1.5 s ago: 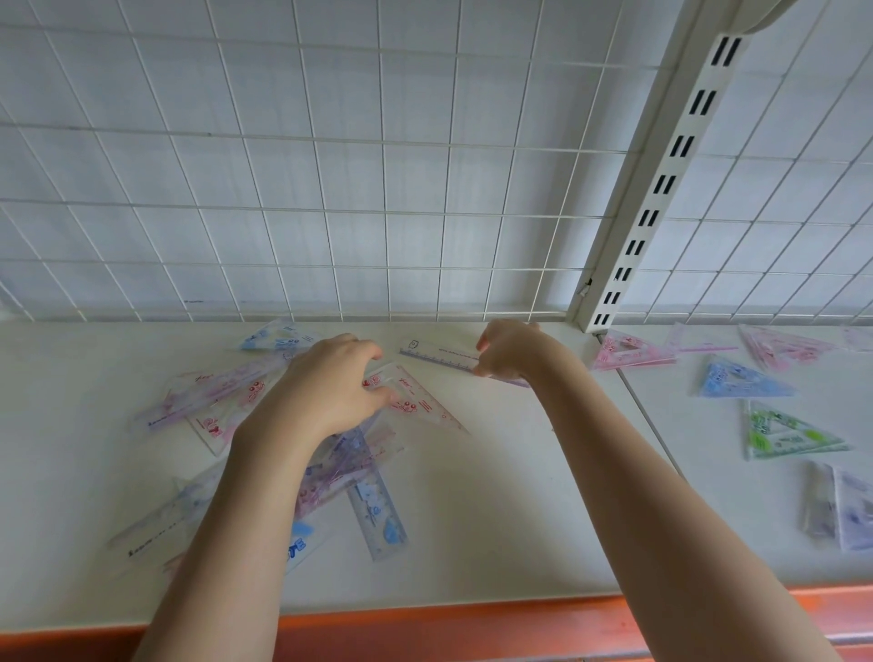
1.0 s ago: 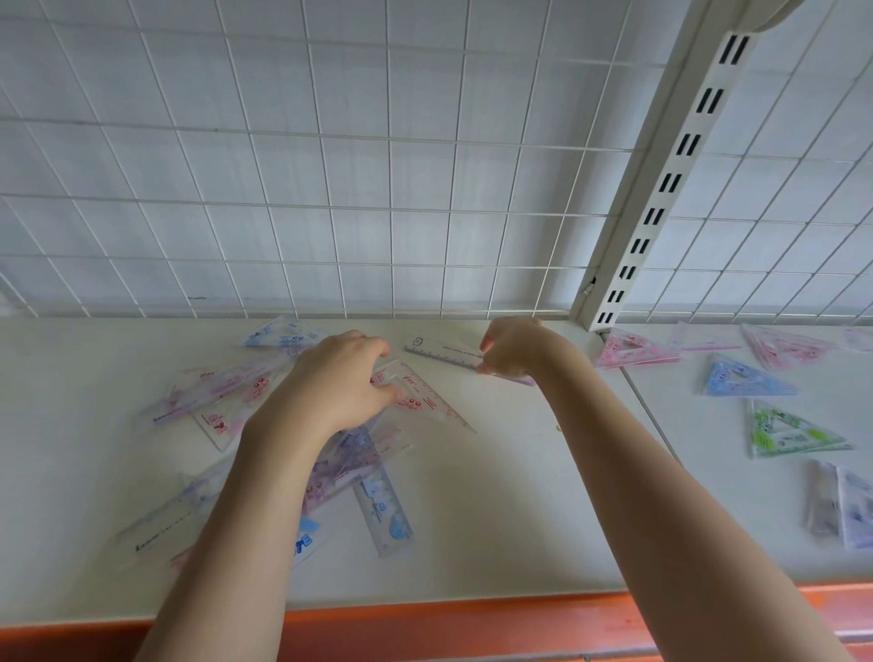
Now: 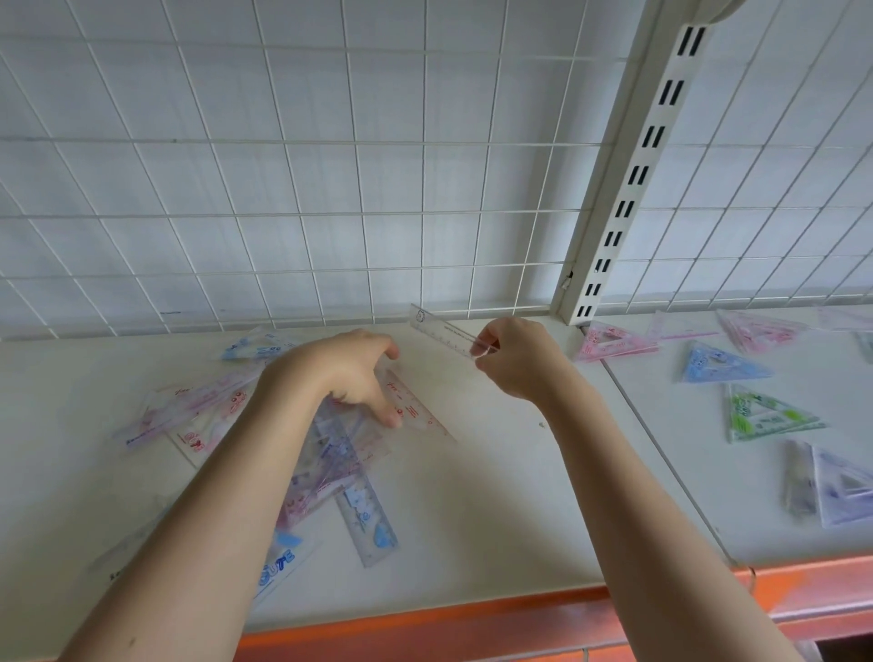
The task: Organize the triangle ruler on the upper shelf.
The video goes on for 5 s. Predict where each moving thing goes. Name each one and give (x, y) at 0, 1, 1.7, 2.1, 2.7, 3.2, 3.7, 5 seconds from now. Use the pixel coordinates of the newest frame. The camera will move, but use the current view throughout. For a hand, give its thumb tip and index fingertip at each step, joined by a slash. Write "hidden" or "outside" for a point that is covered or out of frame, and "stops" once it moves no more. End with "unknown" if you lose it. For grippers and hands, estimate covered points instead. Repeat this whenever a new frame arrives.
clear purple straight ruler: (461, 341) (658, 341) outside outside outside outside outside outside
pink cartoon triangle ruler: (402, 400) (564, 352) outside outside outside outside outside (810, 332)
left hand: (401, 427)/(400, 353) (540, 342)/(546, 289) outside outside outside outside outside outside/(845, 322)
right hand: (489, 352)/(472, 353) (672, 375)/(679, 378) outside outside outside outside outside outside

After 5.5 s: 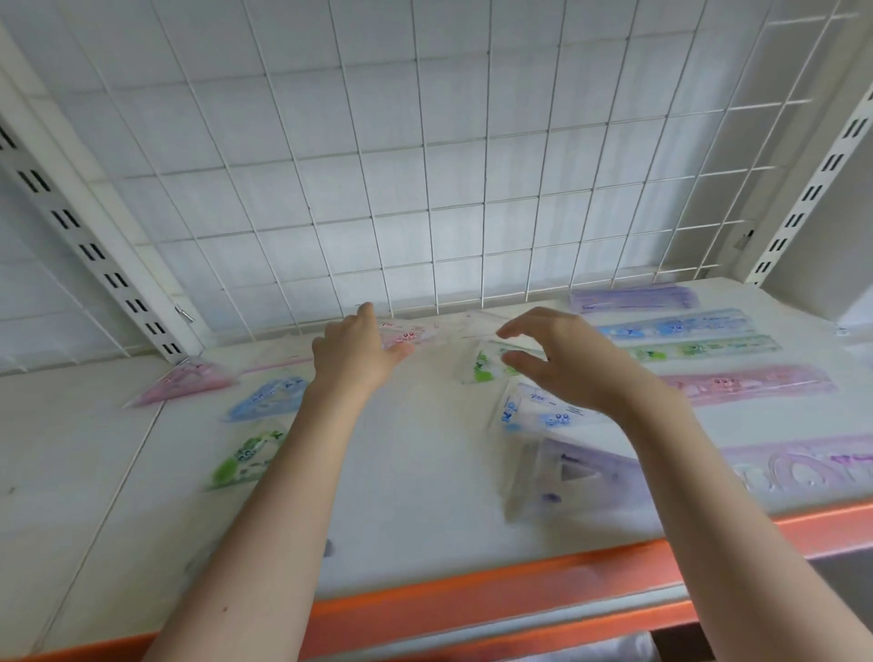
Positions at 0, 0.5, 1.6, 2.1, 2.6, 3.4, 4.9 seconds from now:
left hand: (412, 341)/(368, 313) (380, 359)/(355, 321) outside outside outside outside outside
right hand: (502, 348)/(494, 329) (407, 406)/(408, 378) (28, 531)/(50, 489) outside outside outside outside

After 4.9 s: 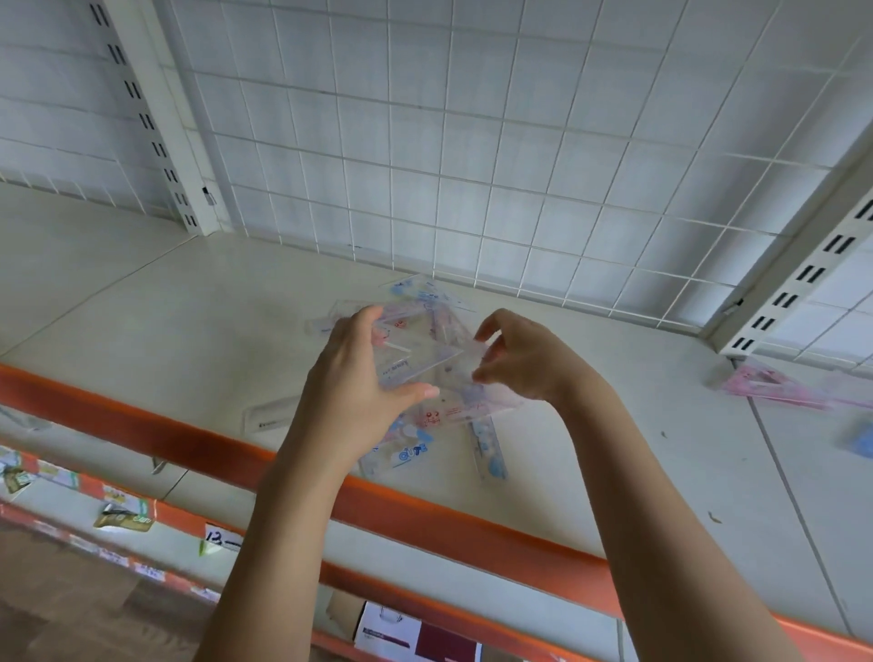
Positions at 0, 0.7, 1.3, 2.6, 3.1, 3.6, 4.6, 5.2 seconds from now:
clear purple triangle ruler: (405, 355) (662, 377) outside outside stops
clear purple triangle ruler: (471, 379) (725, 408) outside outside stops
blue cartoon triangle ruler: (396, 445) (396, 445) (396, 445) (396, 445) (396, 445) (391, 441) (382, 433) (391, 428)
pink cartoon straight ruler: (443, 412) (443, 412) (443, 412) (443, 412) (443, 412) (443, 412) (424, 421) (434, 427)
left hand: (436, 378)/(384, 290) (711, 408)/(631, 317) outside outside (773, 519)/(716, 450) (463, 429)/(455, 400) (400, 464)/(382, 372) (417, 458)/(382, 355)
right hand: (469, 373)/(472, 339) (742, 421)/(761, 394) outside outside (852, 512)/(814, 460) (573, 439)/(559, 397) (433, 419)/(442, 396) (441, 425)/(450, 406)

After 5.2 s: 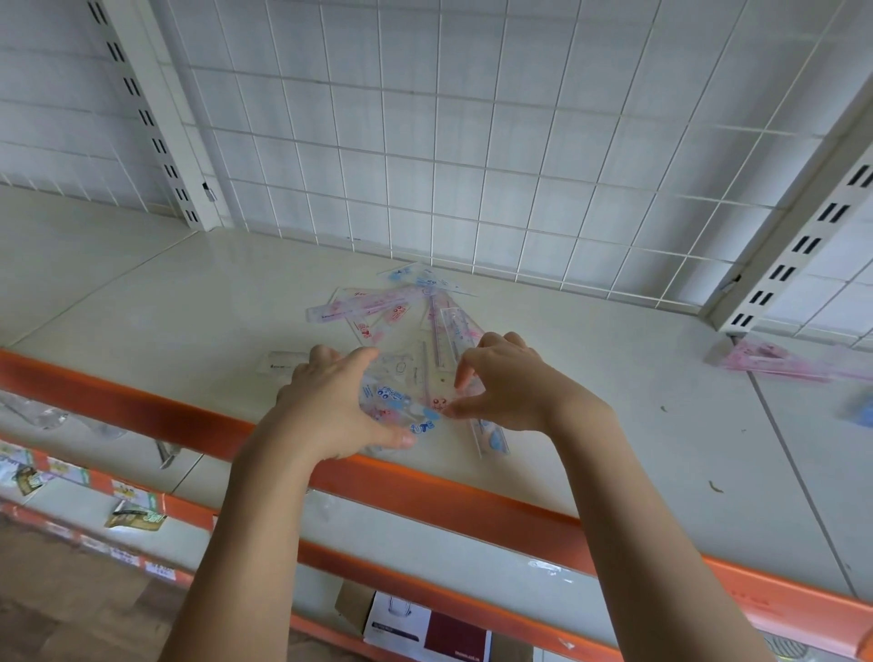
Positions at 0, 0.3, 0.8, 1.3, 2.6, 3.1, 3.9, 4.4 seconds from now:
blue cartoon triangle ruler: (391, 405) (406, 413) (418, 391) (466, 342) outside outside outside outside
pink cartoon straight ruler: (434, 404) (445, 407) (455, 410) (505, 412) outside outside outside outside
left hand: (417, 434)/(382, 337) (436, 451)/(403, 359) (421, 385)/(421, 371) (448, 359)/(431, 295) outside outside outside outside
right hand: (440, 403)/(450, 385) (449, 407)/(458, 389) (469, 412)/(481, 389) (535, 416)/(530, 411) outside outside outside outside

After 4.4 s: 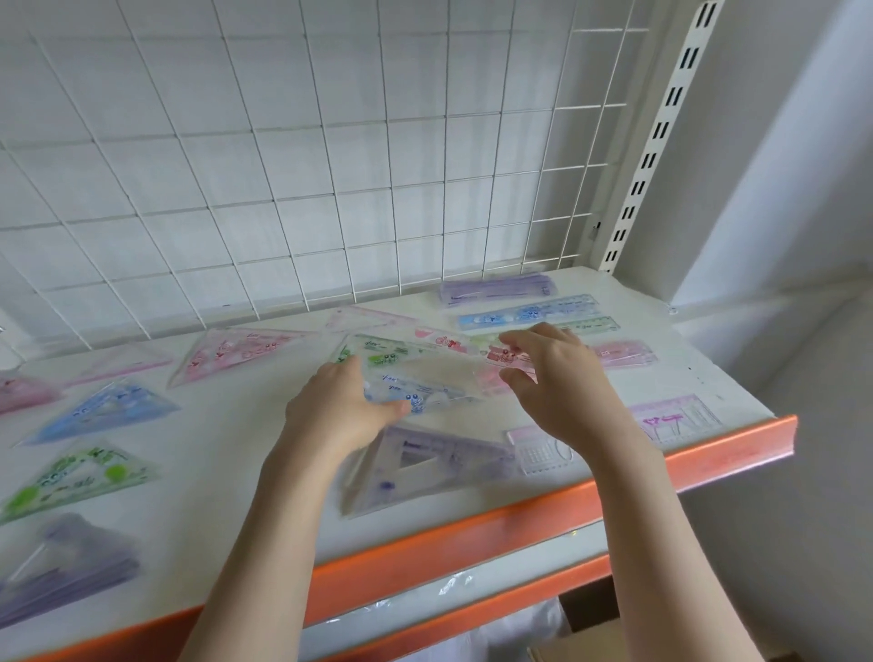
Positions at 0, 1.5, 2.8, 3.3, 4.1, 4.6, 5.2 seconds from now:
pink cartoon straight ruler: (477, 348) (549, 364) hidden hidden hidden hidden hidden
left hand: (408, 399)/(358, 363) (408, 373)/(371, 340) outside outside outside outside outside
right hand: (505, 367)/(500, 331) (580, 361)/(542, 325) outside outside outside outside outside

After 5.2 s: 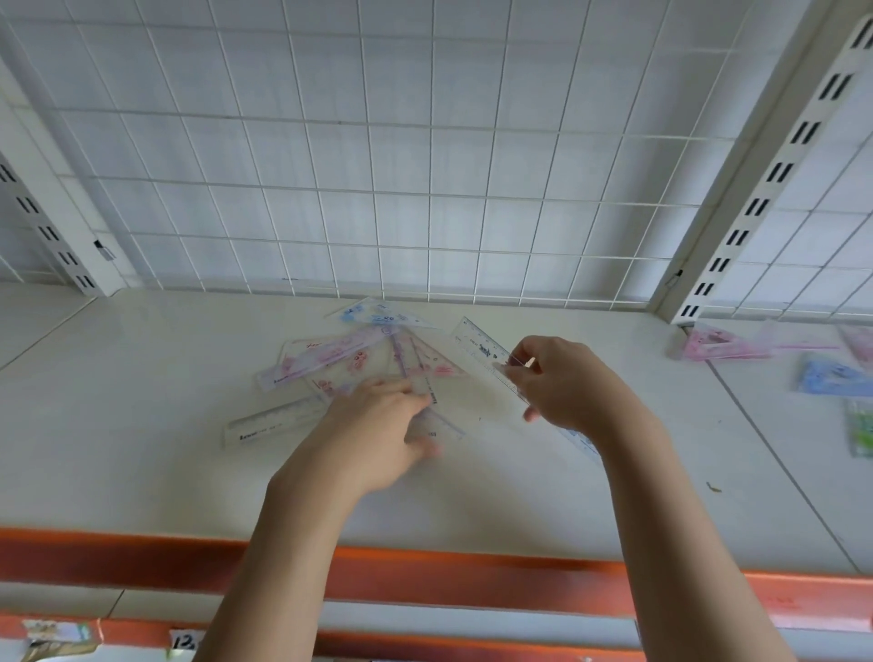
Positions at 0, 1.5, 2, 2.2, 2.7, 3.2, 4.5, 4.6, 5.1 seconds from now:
blue cartoon straight ruler: (521, 382) outside outside outside outside outside outside outside outside
clear purple triangle ruler: (430, 423) outside outside outside outside outside outside stops
left hand: (446, 432)/(437, 382) outside outside outside outside outside outside outside outside
right hand: (503, 360)/(506, 375) outside outside outside outside outside outside outside outside

